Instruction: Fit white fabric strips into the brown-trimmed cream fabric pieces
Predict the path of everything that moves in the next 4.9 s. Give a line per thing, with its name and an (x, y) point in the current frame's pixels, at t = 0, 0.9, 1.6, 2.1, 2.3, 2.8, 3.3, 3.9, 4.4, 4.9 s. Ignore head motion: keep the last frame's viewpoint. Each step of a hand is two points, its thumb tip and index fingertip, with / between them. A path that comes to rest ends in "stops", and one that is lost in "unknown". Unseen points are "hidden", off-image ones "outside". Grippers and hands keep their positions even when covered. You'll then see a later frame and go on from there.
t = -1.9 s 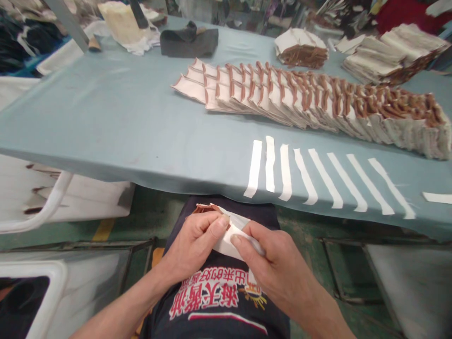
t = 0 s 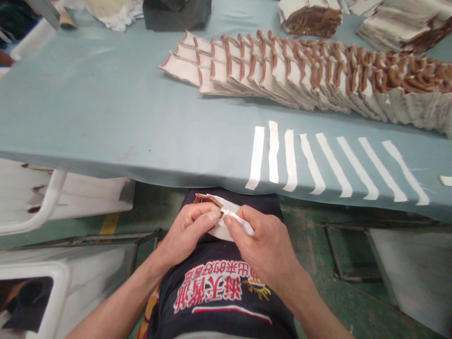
cream fabric piece with brown lining: (222, 220) (221, 220) (219, 214) (219, 213) (219, 213) (219, 213) (220, 222) (221, 229) (222, 244) (201, 260)
white fabric strip: (237, 220) (235, 220) (234, 219) (232, 219) (232, 219) (232, 221) (234, 236) (234, 258) (235, 265) (212, 285)
left hand: (220, 212)/(219, 231) (221, 212)/(211, 231) (227, 222)/(221, 228) (225, 221)/(224, 225) (225, 223)/(223, 226) (223, 223)/(222, 228) (215, 233)/(212, 246) (216, 245)/(216, 257) (221, 244)/(213, 256) (200, 250)/(207, 262)
right hand: (230, 217)/(238, 234) (230, 217)/(240, 236) (230, 215)/(239, 232) (231, 215)/(237, 234) (230, 216)/(233, 235) (230, 217)/(235, 237) (229, 226)/(236, 233) (219, 236)/(233, 244) (226, 228)/(239, 243) (191, 261)/(179, 212)

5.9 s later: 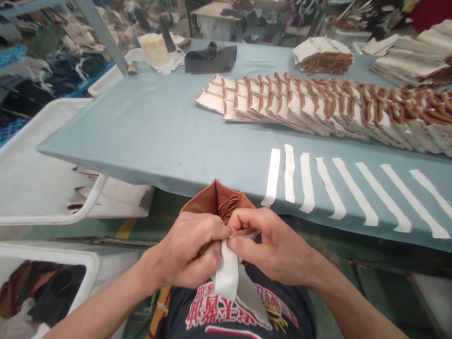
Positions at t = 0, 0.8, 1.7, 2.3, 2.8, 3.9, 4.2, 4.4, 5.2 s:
cream fabric piece with brown lining: (230, 252) (230, 248) (231, 265) (223, 274) (194, 252) (218, 260) (222, 272) (223, 284) (227, 275)
white fabric strip: (227, 271) (224, 271) (217, 304) (193, 325) (129, 252) hidden hidden hidden hidden
left hand: (212, 241)/(229, 247) (218, 229)/(215, 240) (231, 285)/(196, 265) (210, 305)/(161, 288) (177, 223)/(179, 208) (220, 217)/(206, 231) (228, 248)/(209, 238) (227, 255)/(207, 250) (215, 225)/(217, 243)
right hand: (234, 241)/(241, 249) (240, 245)/(240, 253) (224, 262)/(236, 273) (238, 239)/(237, 251) (218, 227)/(223, 246) (228, 224)/(238, 230) (224, 232)/(242, 238) (226, 244)/(239, 250) (240, 225)/(243, 238)

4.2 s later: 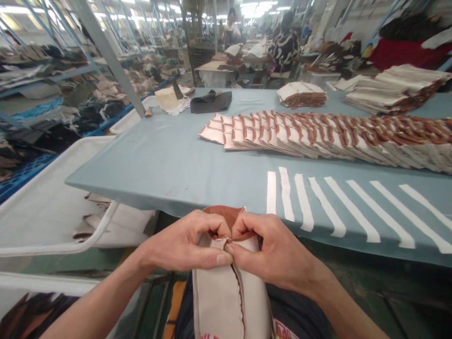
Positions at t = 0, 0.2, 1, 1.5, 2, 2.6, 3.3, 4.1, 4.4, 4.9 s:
cream fabric piece with brown lining: (229, 281) (230, 290) (234, 283) (234, 272) (230, 270) (225, 277) (225, 275) (226, 277) stops
left hand: (233, 258)/(217, 251) (233, 263)/(216, 261) (221, 240)/(224, 255) (222, 232)/(224, 240) (217, 238)/(219, 248) (211, 241)/(212, 249) (215, 237)/(221, 245) (214, 239)/(216, 248) (216, 238)/(219, 244) (207, 244)/(214, 243)
right hand: (229, 247)/(244, 251) (232, 257)/(242, 261) (242, 240)/(246, 251) (237, 236)/(238, 246) (236, 231)/(234, 239) (232, 230)/(234, 241) (234, 239)/(234, 245) (224, 247)/(227, 248) (226, 245)/(228, 250) (231, 250)/(233, 256)

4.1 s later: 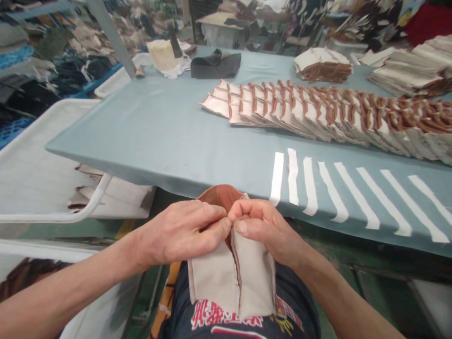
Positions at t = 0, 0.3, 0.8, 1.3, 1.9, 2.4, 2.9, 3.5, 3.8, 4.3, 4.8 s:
cream fabric piece with brown lining: (232, 260) (233, 260) (232, 263) (226, 265) (221, 265) (228, 276) (226, 270) (225, 236) (220, 195) (245, 135) (235, 160)
left hand: (218, 220)/(218, 229) (221, 219)/(222, 224) (211, 225)/(220, 224) (213, 228)/(209, 234) (243, 253)/(212, 247) (229, 248)/(196, 252) (224, 223)/(195, 237) (231, 198)/(205, 212) (220, 185)/(202, 186) (245, 125)/(222, 139) unknown
right hand: (233, 230)/(234, 230) (234, 227)/(234, 232) (239, 232)/(240, 239) (230, 241)/(229, 242) (237, 244)/(236, 250) (245, 233)/(239, 253) (244, 225)/(236, 242) (230, 191)/(239, 209) (225, 169)/(228, 186) (249, 119)/(237, 141) (245, 149)/(243, 168)

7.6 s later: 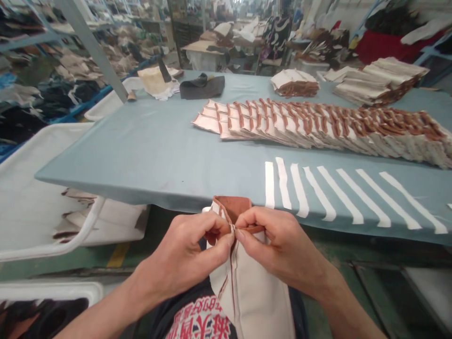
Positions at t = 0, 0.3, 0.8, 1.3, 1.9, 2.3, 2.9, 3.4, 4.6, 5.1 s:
cream fabric piece with brown lining: (247, 275) (235, 262) (233, 259) (239, 263) (238, 259) (238, 256) (242, 257) (243, 258) (239, 261) (237, 263)
white fabric strip: hidden (200, 206) (201, 206) (205, 209) (206, 208) (209, 207) hidden hidden hidden hidden
left hand: (224, 234)/(224, 248) (214, 228)/(216, 243) (226, 226)/(221, 241) (231, 237)/(230, 257) (228, 238)/(229, 251) (236, 243)/(231, 256) (232, 238)/(241, 244) (234, 227)/(240, 240) (241, 235)/(227, 242) (224, 237)/(222, 242)
right hand: (241, 230)/(239, 239) (235, 226)/(230, 235) (231, 225)/(235, 233) (246, 233)/(243, 242) (245, 234)/(242, 243) (246, 240)/(246, 252) (253, 239)/(251, 249) (248, 235)/(252, 240) (245, 231)/(250, 241) (238, 224)/(245, 235)

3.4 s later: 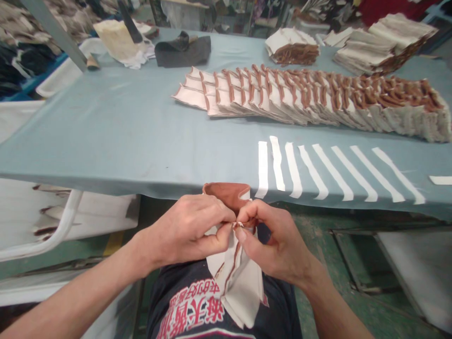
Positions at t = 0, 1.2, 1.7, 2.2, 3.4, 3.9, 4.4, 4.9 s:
cream fabric piece with brown lining: (234, 254) (230, 258) (227, 260) (222, 259) (222, 250) (222, 253) (222, 254) (218, 252)
left hand: (223, 220)/(231, 234) (231, 230)/(216, 238) (212, 232)/(209, 239) (212, 237)/(205, 238) (218, 231)/(213, 247) (213, 236)/(204, 246) (212, 223)/(200, 235) (208, 226)/(204, 235)
right hand: (240, 228)/(245, 233) (236, 224)/(242, 235) (228, 216)/(236, 228) (222, 218)/(232, 228) (231, 228)/(227, 236) (235, 223)/(232, 232) (225, 213)/(222, 214) (219, 227)/(221, 228)

